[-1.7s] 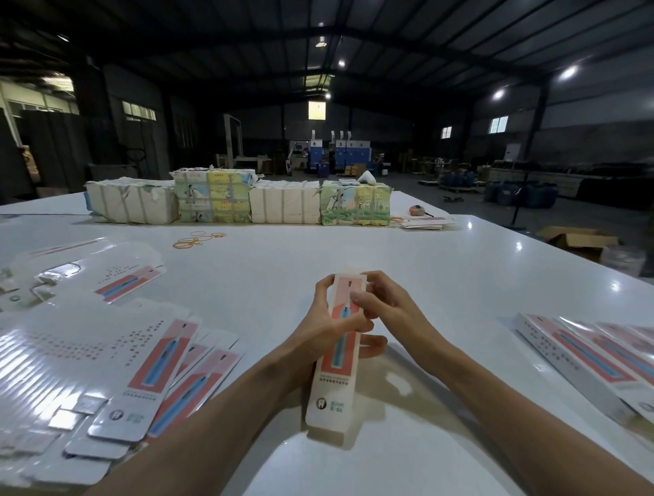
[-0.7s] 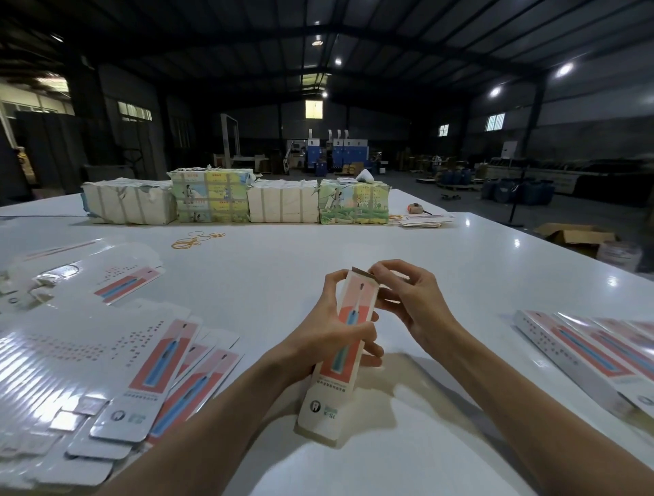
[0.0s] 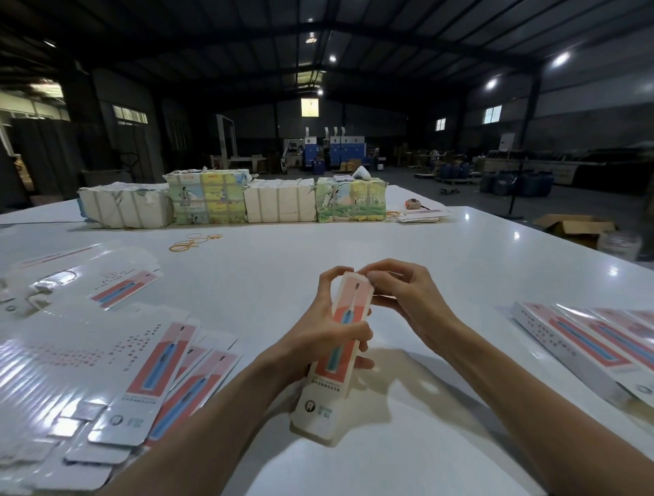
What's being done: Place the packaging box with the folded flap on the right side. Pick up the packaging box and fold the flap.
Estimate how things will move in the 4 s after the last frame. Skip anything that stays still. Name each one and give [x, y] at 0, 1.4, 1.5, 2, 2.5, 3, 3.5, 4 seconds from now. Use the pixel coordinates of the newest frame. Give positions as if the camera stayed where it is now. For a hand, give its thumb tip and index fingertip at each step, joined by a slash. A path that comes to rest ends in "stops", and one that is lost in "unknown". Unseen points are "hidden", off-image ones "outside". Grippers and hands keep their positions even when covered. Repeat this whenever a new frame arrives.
white and pink toothbrush box: [335, 353] [404, 300] [460, 310] [575, 355] [569, 343] stops
white and pink toothbrush box: [149, 376] [149, 376] [149, 376] [149, 376] [149, 376] [146, 376] [170, 350] [349, 337]
left hand: [377, 334]/[354, 270] [350, 291]/[357, 290] [357, 305]/[368, 304] [358, 324]/[374, 319] [348, 304]/[357, 303] [200, 350]/[149, 323] [202, 326]/[181, 310] [363, 274]/[374, 297]
right hand: [373, 274]/[361, 275] [396, 317]/[399, 290] [442, 323]/[447, 292] [556, 345]/[553, 313] [370, 311]/[374, 318] [376, 320]/[372, 328] [374, 320]/[369, 327] [394, 281]/[390, 265]

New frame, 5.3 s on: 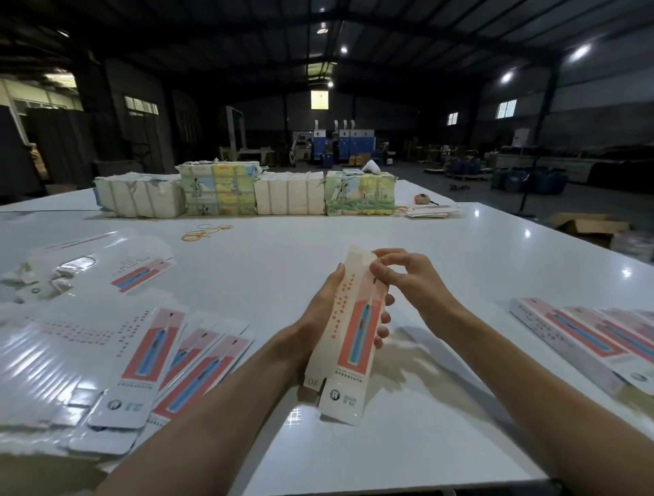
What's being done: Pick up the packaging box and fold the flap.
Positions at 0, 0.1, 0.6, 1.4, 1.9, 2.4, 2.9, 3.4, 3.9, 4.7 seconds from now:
white and pink toothbrush box: [354, 335] [355, 335] [336, 317] [360, 318] [366, 317] [354, 333] [354, 337] [355, 336] [346, 333] [355, 306]
left hand: [349, 266]/[386, 300] [351, 266]/[387, 302] [332, 257]/[364, 284] [341, 257]/[337, 235] [399, 303]/[355, 236] [392, 311]/[364, 257] [394, 320]/[370, 260] [396, 324]/[369, 253] [383, 314]/[359, 258] [328, 254]/[337, 264]
right hand: [371, 260]/[367, 272] [374, 259]/[369, 269] [364, 262]/[365, 249] [365, 263]/[368, 237] [373, 262]/[375, 232] [393, 252]/[384, 253] [393, 260]/[376, 258] [391, 264]/[380, 260] [370, 272]/[366, 260] [335, 302]/[344, 281]

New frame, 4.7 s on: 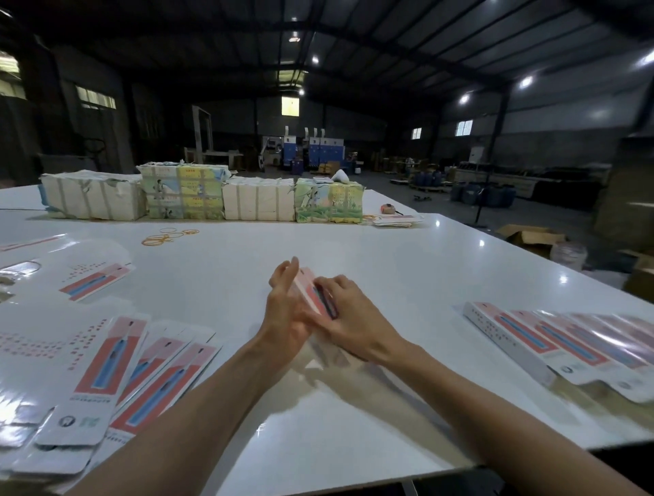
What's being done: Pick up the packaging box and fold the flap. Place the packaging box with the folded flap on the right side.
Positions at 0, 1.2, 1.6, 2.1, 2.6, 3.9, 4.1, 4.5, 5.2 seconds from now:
white and pink toothbrush box: [323, 312] [523, 337] stops
white and pink toothbrush box: [101, 375] [101, 375] [101, 375] [97, 383] [137, 328] [320, 336] [324, 334] [306, 318] [325, 327]
left hand: [297, 261]/[306, 272] [345, 324]/[356, 322] [283, 300]/[295, 297] [152, 356]/[89, 331] [178, 304]/[163, 294] [316, 272]/[351, 303] [326, 269]/[354, 304] [300, 264]/[333, 287] [355, 296]/[320, 251]
right hand: [303, 308]/[312, 287] [411, 296]/[415, 288] [355, 306]/[352, 309] [353, 306]/[347, 314] [350, 307]/[342, 314] [336, 264]/[334, 274] [344, 260]/[338, 272] [325, 268]/[329, 250] [331, 267]/[331, 251]

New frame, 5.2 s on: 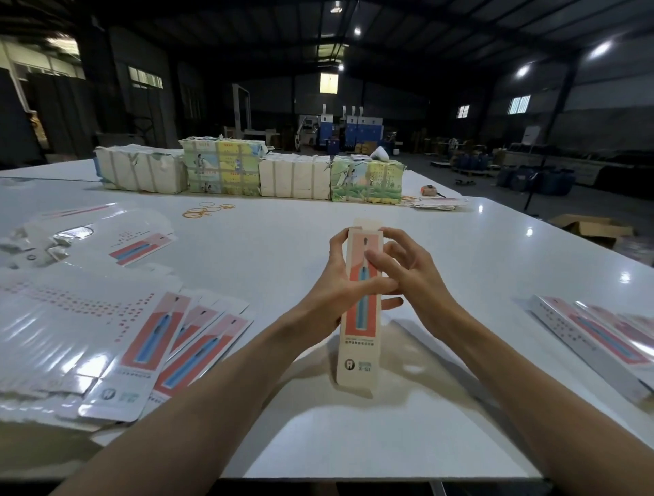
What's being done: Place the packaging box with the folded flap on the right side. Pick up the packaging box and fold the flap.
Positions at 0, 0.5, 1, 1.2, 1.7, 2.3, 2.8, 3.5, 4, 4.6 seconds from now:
white and pink toothbrush box: [362, 309] [358, 319] [358, 321] [359, 319] [356, 322] [350, 322] [366, 290] [584, 345] [588, 336] [588, 336]
left hand: [396, 279]/[359, 228] [396, 299]/[372, 253] [397, 299]/[373, 247] [396, 301]/[370, 237] [395, 303]/[374, 242] [386, 296]/[363, 246] [348, 243]/[342, 240] [387, 300]/[399, 296] [383, 306]/[396, 310] [216, 303]/[197, 273]
right hand: [371, 246]/[371, 229] [392, 245]/[380, 243] [393, 238]/[380, 243] [391, 243]/[382, 242] [392, 247]/[380, 245] [378, 254]/[372, 254] [342, 295]/[355, 275] [551, 338]/[553, 304] [424, 264]/[429, 262] [401, 289]/[391, 290]

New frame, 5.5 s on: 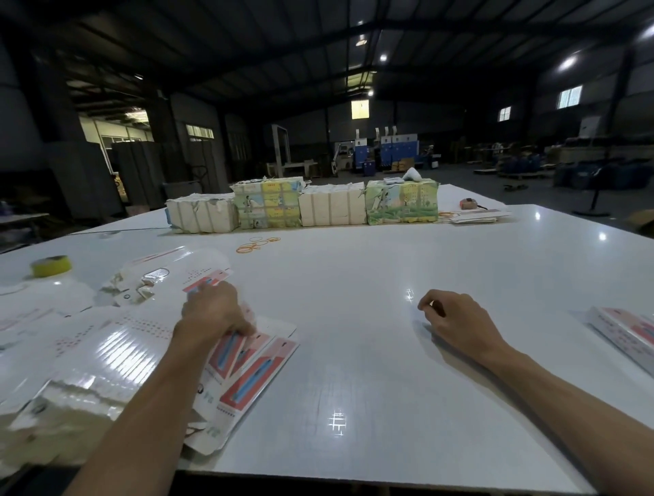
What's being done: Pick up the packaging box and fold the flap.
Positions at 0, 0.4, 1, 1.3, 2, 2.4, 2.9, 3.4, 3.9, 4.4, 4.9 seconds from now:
white and pink toothbrush box: [222, 353] [368, 318] [390, 350] [390, 347] [395, 337] [393, 338] [385, 324] [396, 320] [389, 331] [401, 337] [393, 337]
left hand: [259, 330]/[233, 312] [396, 277]/[400, 291] [380, 284]/[396, 314] [387, 282]/[406, 314] [398, 273]/[434, 312] [398, 274]/[434, 313] [393, 266]/[419, 299] [395, 266]/[399, 254] [432, 308]/[400, 265] [446, 322]/[414, 273] [443, 325]/[415, 271]
right hand: [433, 308]/[422, 313] [433, 295]/[424, 295] [412, 301]/[407, 291] [408, 293]/[408, 295] [425, 276]/[421, 285] [423, 276]/[421, 285] [418, 272]/[419, 259] [420, 269]/[425, 252] [406, 283]/[408, 268] [436, 270]/[426, 266] [434, 265]/[426, 270]

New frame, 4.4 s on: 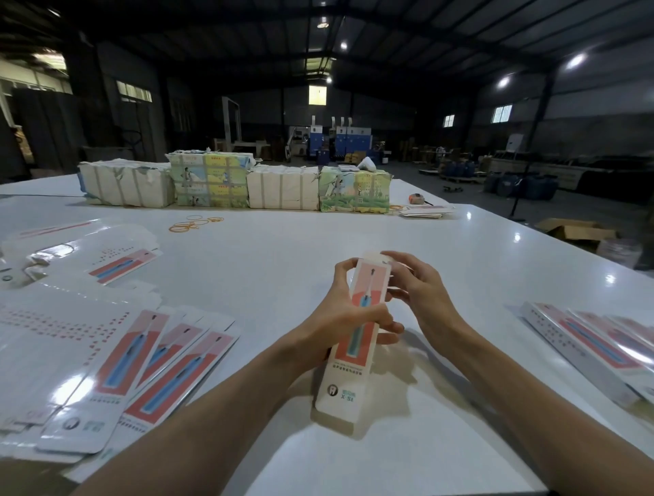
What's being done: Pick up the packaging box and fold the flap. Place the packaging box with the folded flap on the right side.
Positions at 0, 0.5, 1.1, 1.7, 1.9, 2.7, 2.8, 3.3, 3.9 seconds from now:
white and pink toothbrush box: [357, 337] [346, 339] [354, 343] [341, 339] [344, 329] [536, 349] [548, 352] [580, 354] [580, 354]
left hand: [398, 315]/[368, 263] [395, 318]/[369, 261] [396, 326]/[377, 262] [389, 313]/[363, 265] [363, 273]/[345, 263] [391, 333]/[394, 331] [392, 333]/[395, 331] [388, 334]/[394, 333] [346, 313]/[352, 312]
right hand: [390, 260]/[380, 255] [390, 254]/[381, 260] [393, 266]/[382, 267] [378, 272]/[372, 271] [369, 278]/[368, 260] [517, 328]/[513, 306] [528, 330]/[530, 314] [475, 295]/[484, 285] [380, 292]/[378, 303]

